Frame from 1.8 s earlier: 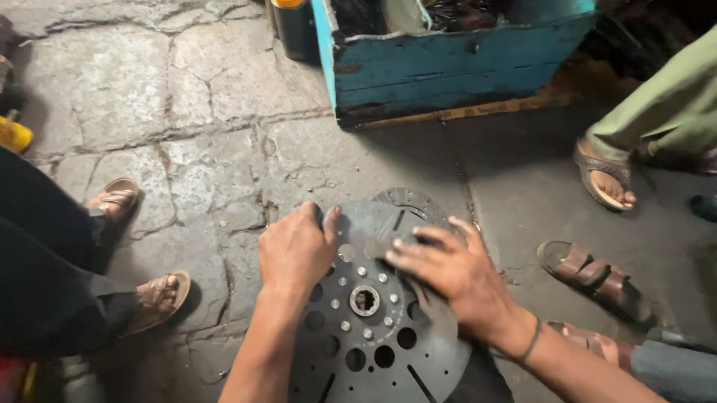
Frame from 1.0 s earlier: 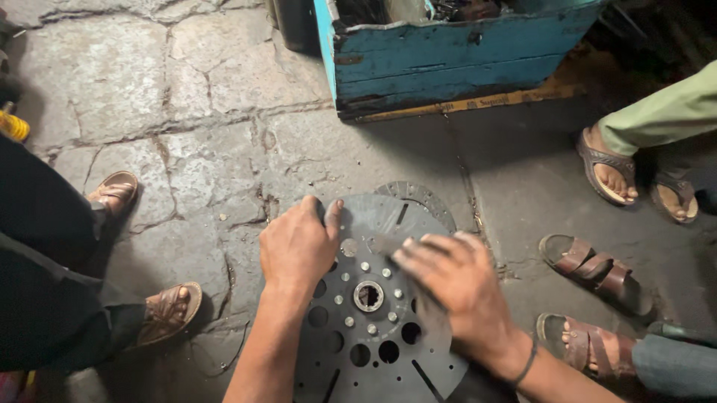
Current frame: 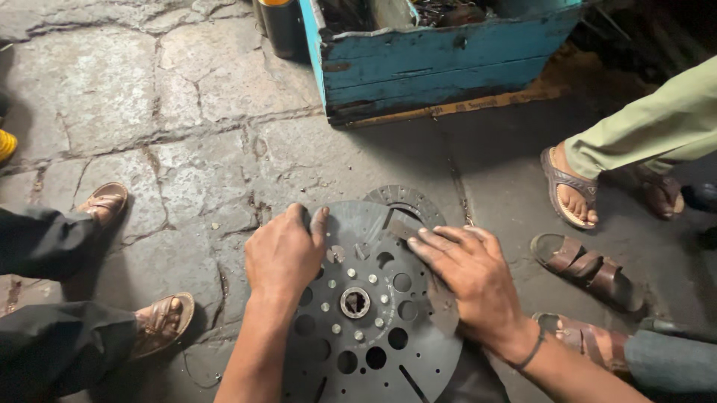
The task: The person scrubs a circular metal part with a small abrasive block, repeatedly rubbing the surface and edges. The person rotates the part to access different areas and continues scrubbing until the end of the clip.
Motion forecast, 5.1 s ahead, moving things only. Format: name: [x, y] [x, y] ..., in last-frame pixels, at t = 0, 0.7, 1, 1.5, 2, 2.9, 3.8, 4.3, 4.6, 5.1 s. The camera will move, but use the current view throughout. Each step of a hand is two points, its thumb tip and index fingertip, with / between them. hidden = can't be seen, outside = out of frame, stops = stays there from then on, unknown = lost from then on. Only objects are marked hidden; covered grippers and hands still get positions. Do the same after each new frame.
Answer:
flat curved brown abrasive piece: [432, 282] [417, 302] [428, 288] [423, 292] [437, 271] [434, 282] [423, 307] [424, 302] [418, 308] [426, 299]
right hand: [420, 293]/[417, 245] [405, 285]/[393, 246] [404, 289]/[398, 247] [402, 294]/[398, 248] [417, 280]/[416, 233] [415, 297]/[412, 249] [411, 297]/[404, 251] [413, 296]/[405, 250] [410, 312]/[402, 265] [418, 290]/[410, 247]

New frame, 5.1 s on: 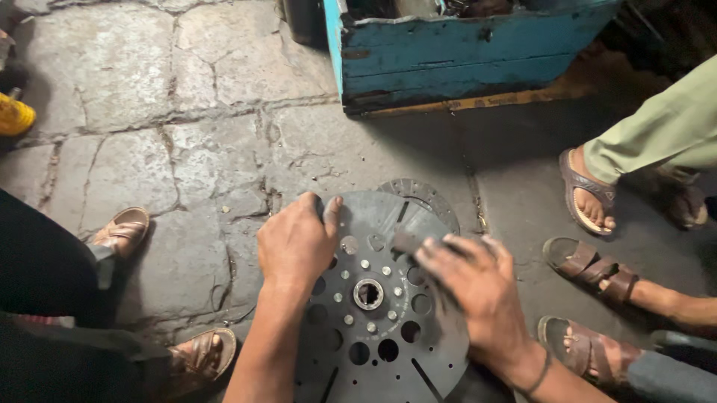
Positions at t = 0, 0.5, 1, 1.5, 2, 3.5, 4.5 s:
flat curved brown abrasive piece: [439, 296] [440, 294] [451, 288] [453, 281] [452, 283] [441, 312] [460, 288]
right hand: [431, 286]/[425, 241] [435, 289]/[429, 243] [435, 283]/[431, 243] [438, 292]/[435, 247] [434, 300]/[435, 252] [429, 307]/[428, 254] [447, 297]/[438, 253]

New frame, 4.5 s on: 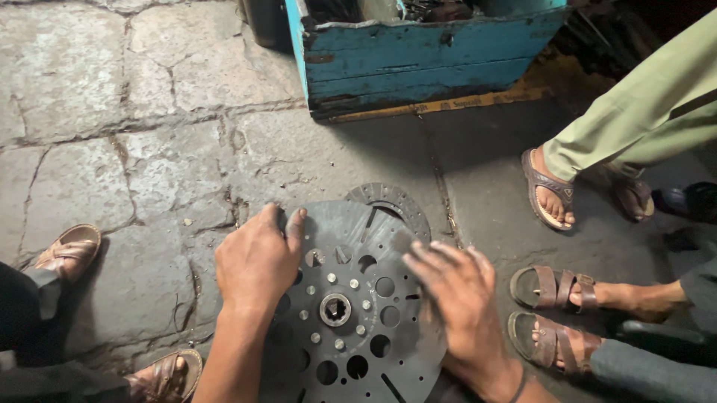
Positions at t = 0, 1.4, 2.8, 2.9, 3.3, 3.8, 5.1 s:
flat curved brown abrasive piece: [428, 298] [411, 317] [422, 310] [400, 343] [423, 314] [408, 334] [454, 276]
left hand: [300, 214]/[276, 227] [302, 213]/[276, 223] [297, 214]/[272, 229] [299, 213]/[274, 227] [301, 212]/[277, 218] [298, 210]/[275, 222] [277, 218]/[258, 233]
right hand: [415, 307]/[405, 263] [396, 302]/[394, 275] [407, 306]/[403, 277] [398, 322]/[388, 293] [408, 309]/[401, 280] [401, 317]/[394, 287] [437, 270]/[428, 243]

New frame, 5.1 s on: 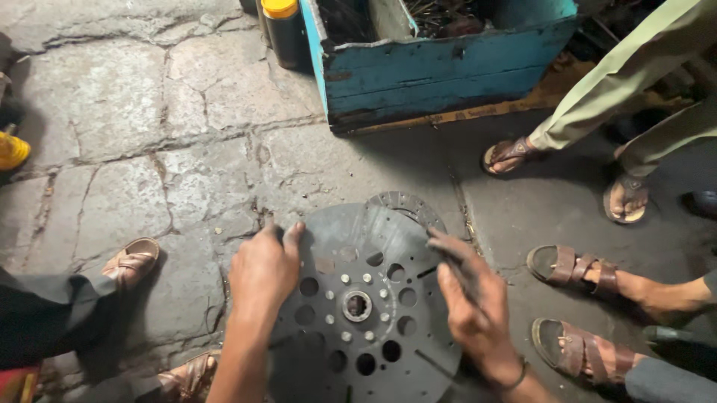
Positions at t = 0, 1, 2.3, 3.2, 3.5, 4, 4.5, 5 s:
flat curved brown abrasive piece: [462, 272] [453, 254] [427, 293] [412, 296] [411, 322] [402, 312] stops
left hand: [298, 222]/[281, 237] [428, 306]/[418, 230] [345, 195]/[326, 219] stops
right hand: [446, 266]/[436, 241] [436, 236]/[433, 213] [412, 294]/[393, 261] [406, 294]/[388, 255] [428, 294]/[387, 268] [411, 285]/[381, 261] [409, 286]/[381, 259] [402, 285]/[377, 258]

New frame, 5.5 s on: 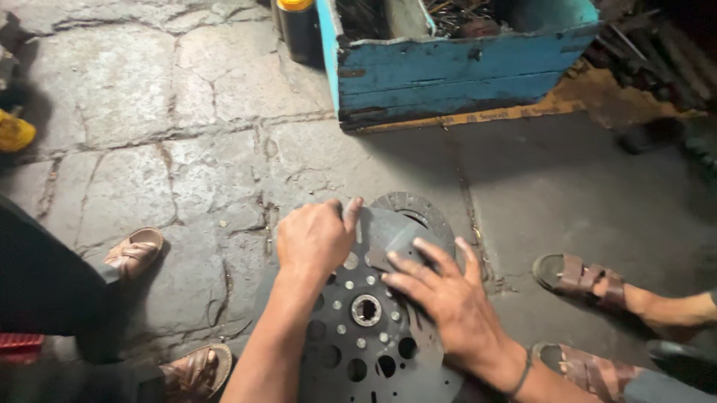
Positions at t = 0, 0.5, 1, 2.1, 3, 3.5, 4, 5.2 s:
flat curved brown abrasive piece: [414, 316] [408, 320] [418, 313] [425, 305] [441, 294] [446, 295] [436, 314] [429, 329]
right hand: [426, 291]/[389, 263] [415, 299]/[384, 264] [403, 303]/[398, 266] [408, 323]/[400, 282] [432, 298]/[420, 262] [429, 298]/[422, 263] [430, 314]/[413, 281] [414, 324]/[411, 280]

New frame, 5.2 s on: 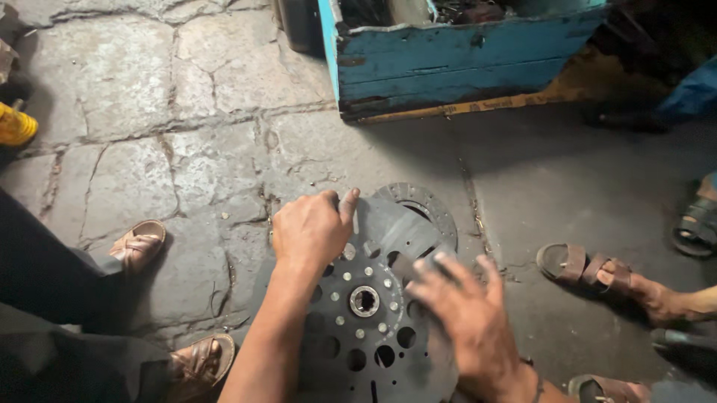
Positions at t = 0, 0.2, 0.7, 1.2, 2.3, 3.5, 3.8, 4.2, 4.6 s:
flat curved brown abrasive piece: [435, 322] [456, 290] [479, 284] [494, 283] [512, 273] [500, 257] [484, 224] [441, 173] [459, 184]
left hand: [354, 194]/[331, 214] [356, 193]/[332, 212] [375, 204]/[348, 166] [475, 278]/[446, 201] [435, 393]/[438, 322] [271, 248]/[279, 236] [260, 272]/[263, 258] [257, 332]/[249, 307] [270, 332]/[237, 314]
right hand: [420, 317]/[417, 273] [449, 285]/[439, 251] [468, 273]/[474, 247] [479, 272]/[494, 244] [498, 263]/[499, 239] [510, 248]/[484, 225] [515, 221]/[481, 203] [471, 157]/[436, 154] [462, 168]/[434, 166]

